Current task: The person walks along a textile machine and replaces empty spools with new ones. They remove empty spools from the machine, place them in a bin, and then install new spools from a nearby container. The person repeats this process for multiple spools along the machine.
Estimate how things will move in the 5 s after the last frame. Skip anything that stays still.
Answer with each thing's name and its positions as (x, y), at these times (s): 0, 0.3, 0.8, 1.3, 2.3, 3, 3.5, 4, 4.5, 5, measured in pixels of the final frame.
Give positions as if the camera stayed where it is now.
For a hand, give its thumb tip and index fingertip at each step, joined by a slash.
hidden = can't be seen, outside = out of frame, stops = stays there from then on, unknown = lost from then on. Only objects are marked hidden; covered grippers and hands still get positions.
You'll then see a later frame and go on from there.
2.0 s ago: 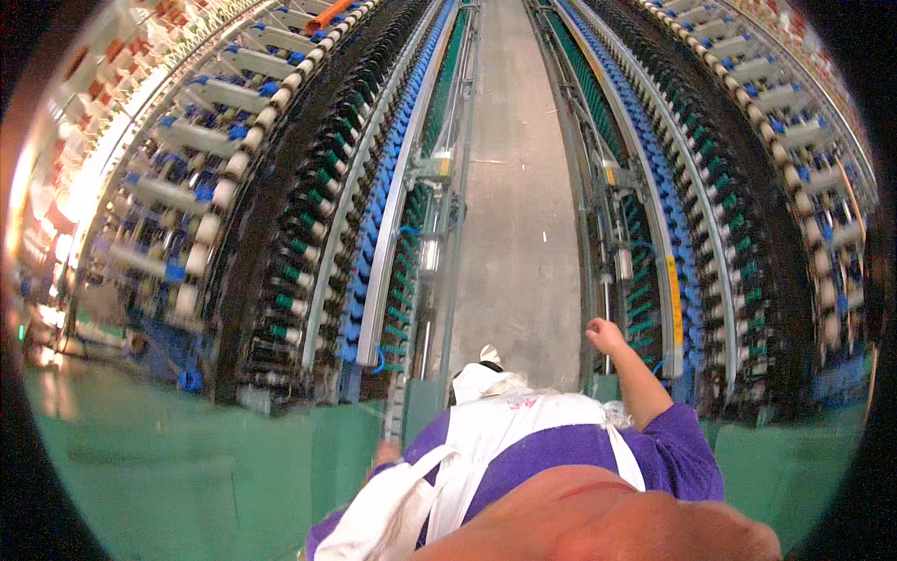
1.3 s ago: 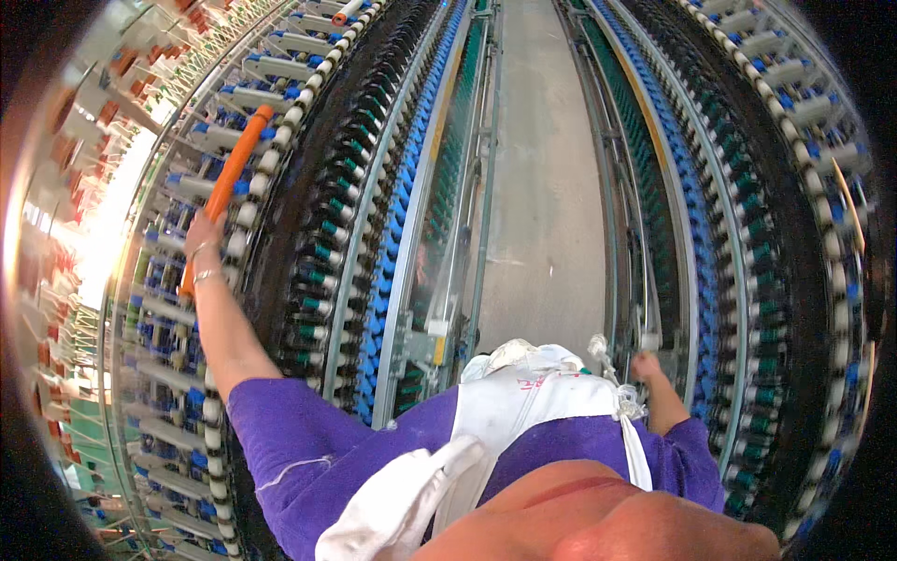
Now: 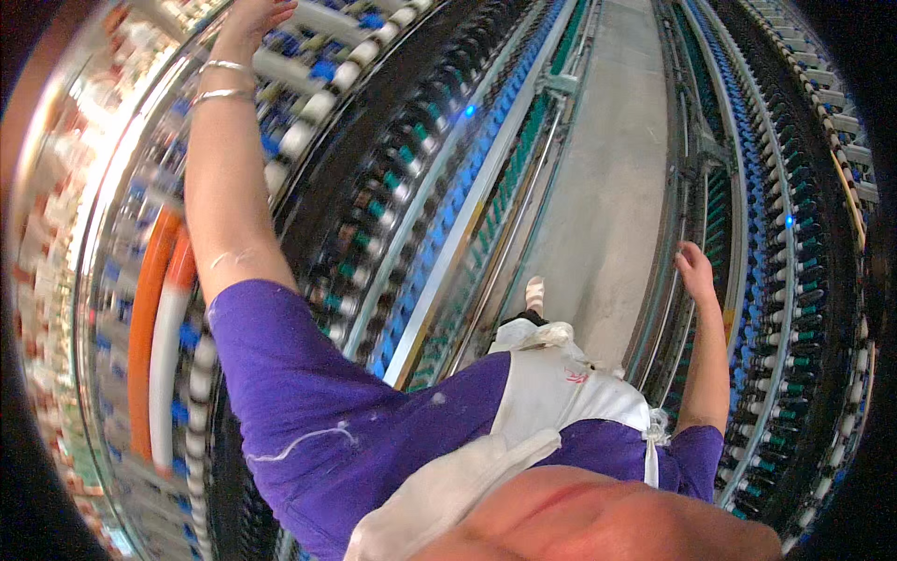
green bobbin with white yarn: hidden hidden hidden hidden hidden (447, 64) (447, 64) (447, 64) (454, 54) (500, 78)
left hand: outside outside outside (378, 34)/(366, 34) (494, 89)/(499, 96) (538, 303)/(522, 322) (536, 196)/(536, 194) (480, 136)/(479, 138) (441, 99)/(433, 102) (470, 132)/(475, 130)
right hand: (678, 259)/(679, 249) (712, 228)/(714, 222) (854, 232)/(857, 230) (797, 235)/(797, 234) outside (361, 34)/(359, 38) (292, 25)/(295, 33) (471, 89)/(469, 93) (547, 134)/(543, 133) (491, 184)/(490, 187)

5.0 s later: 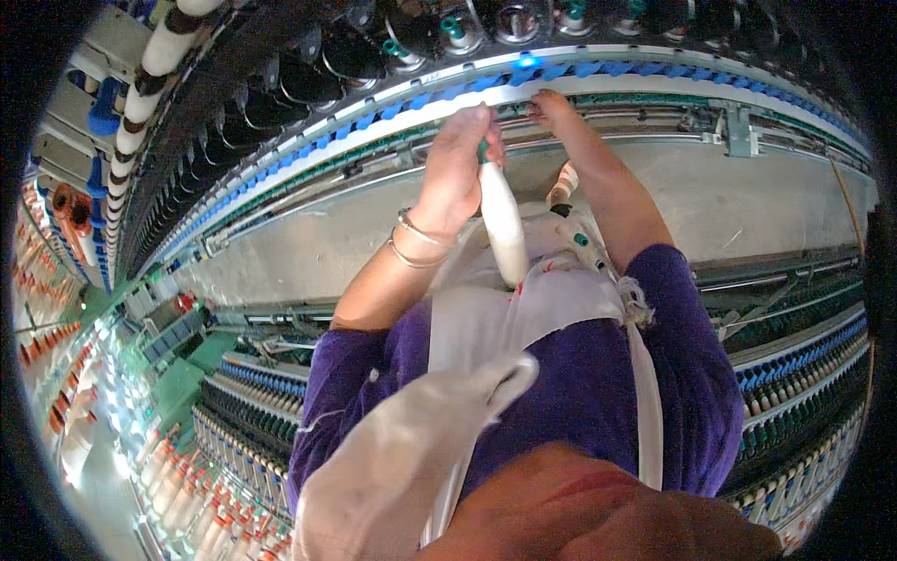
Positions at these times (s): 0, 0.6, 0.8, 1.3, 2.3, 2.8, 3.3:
green bobbin with white yarn: (500, 213) (454, 244) (472, 205) (475, 173) (448, 218) (376, 191) (323, 220)
left hand: (469, 103)/(486, 105) (496, 95)/(516, 92) (532, 157)/(527, 96) (491, 169)/(462, 82) (470, 163)/(465, 157) (415, 174)/(398, 168) (353, 181)/(363, 197)
right hand: (530, 94)/(529, 92) (504, 151)/(493, 155) (520, 107)/(518, 98) (695, 63)/(684, 50) (502, 102)/(504, 94) (696, 118)/(670, 93) (768, 93)/(758, 41)

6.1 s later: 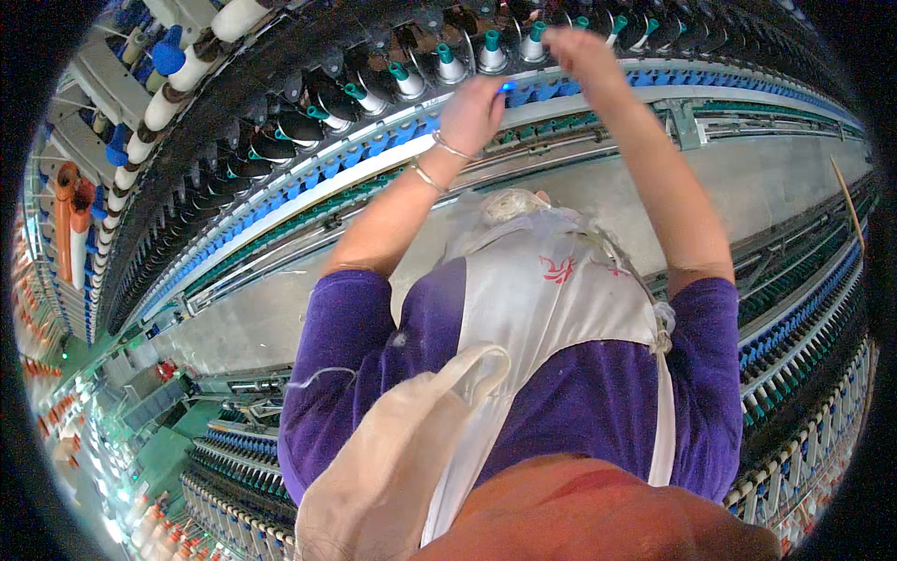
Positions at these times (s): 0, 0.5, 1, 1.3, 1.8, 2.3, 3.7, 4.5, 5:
left hand: (496, 102)/(504, 86) outside (507, 27)/(489, 8) (636, 152)/(633, 129) (659, 451)/(658, 452) (599, 474)/(606, 472) (635, 404)/(638, 401) (648, 415)/(652, 408) (630, 468)/(631, 469)

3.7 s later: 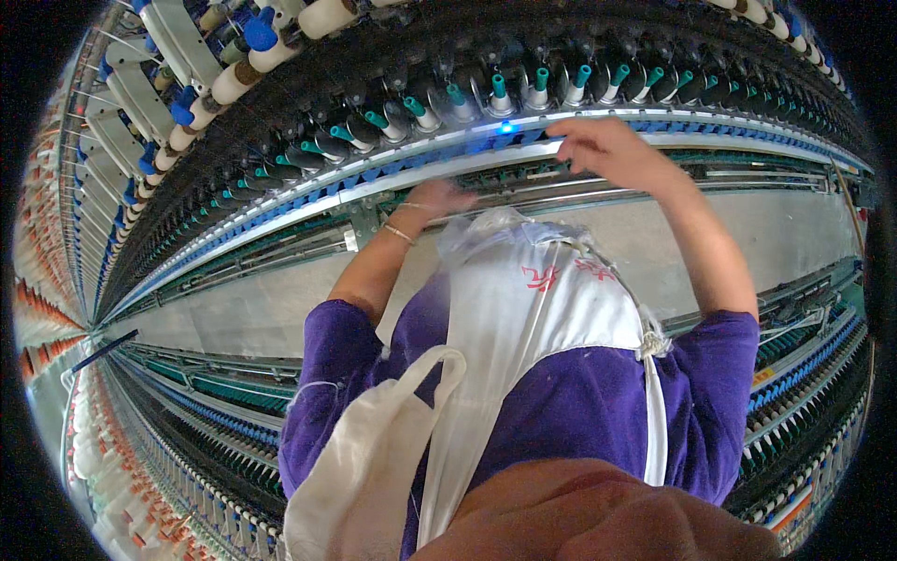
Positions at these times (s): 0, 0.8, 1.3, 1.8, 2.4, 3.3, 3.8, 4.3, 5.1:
green bobbin with white yarn: (500, 95) (500, 95) (500, 95) (497, 82) (490, 197) (549, 144) (493, 154) (452, 164) (341, 239)
left hand: (470, 213)/(458, 200) (443, 196)/(434, 198) (478, 128)/(471, 117) (510, 68)/(490, 63) (456, 107)/(482, 108) (538, 179)/(531, 103) (497, 174)/(500, 151) (474, 134)/(480, 134) (323, 198)/(338, 208)
right hand: (565, 153)/(548, 132) outside outside outside (526, 81)/(519, 56) (629, 109)/(610, 102) (586, 102)/(577, 87) (546, 135)/(555, 127) (552, 135)/(550, 128)

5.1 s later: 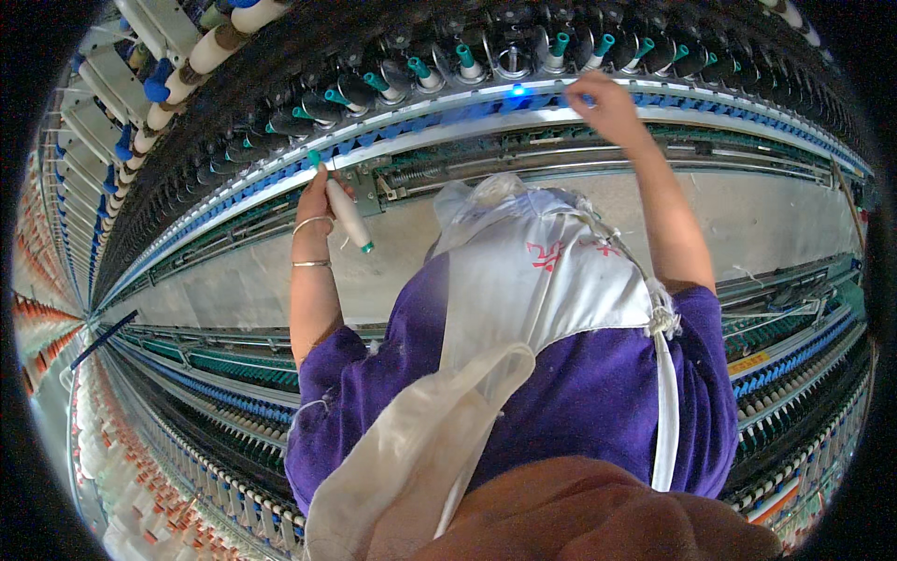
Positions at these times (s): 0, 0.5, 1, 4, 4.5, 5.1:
green bobbin with white yarn: (342, 205) (330, 198) (322, 178) hidden (541, 52) hidden
left hand: (322, 162)/(338, 172) (306, 163)/(312, 174) (307, 145)/(308, 156) outside (506, 92)/(482, 145) (590, 119)/(589, 116)
right hand: (570, 99)/(567, 92) (542, 88)/(533, 68) (541, 79)/(531, 71) outside outside (570, 147)/(569, 127)

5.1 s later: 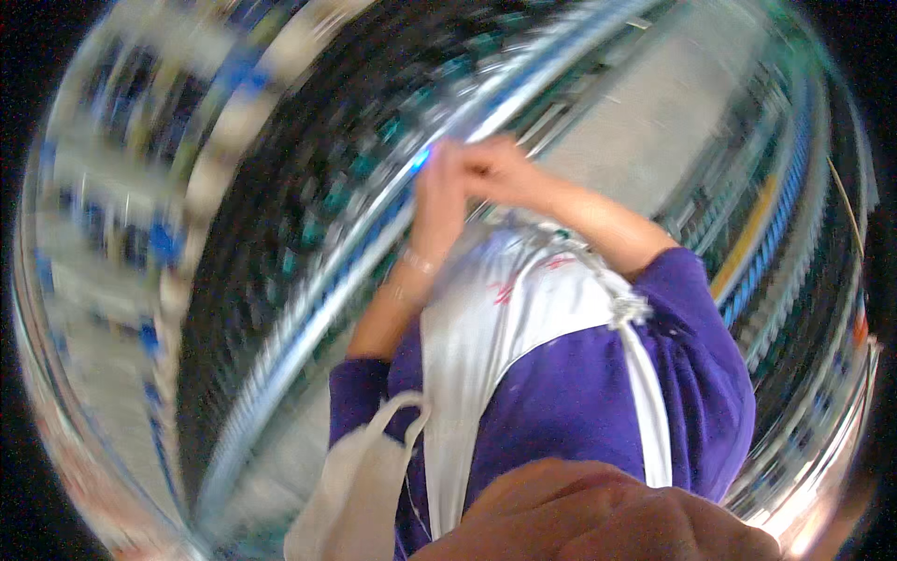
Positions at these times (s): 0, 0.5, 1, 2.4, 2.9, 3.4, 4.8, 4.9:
bare orange tube: (861, 325) (863, 306) (864, 299) hidden hidden hidden hidden hidden
left hand: (452, 155)/(455, 149) (614, 142)/(619, 110) (611, 98)/(604, 81) unknown
right hand: (457, 185)/(446, 171) (812, 235)/(818, 231) (845, 343)/(859, 339) unknown

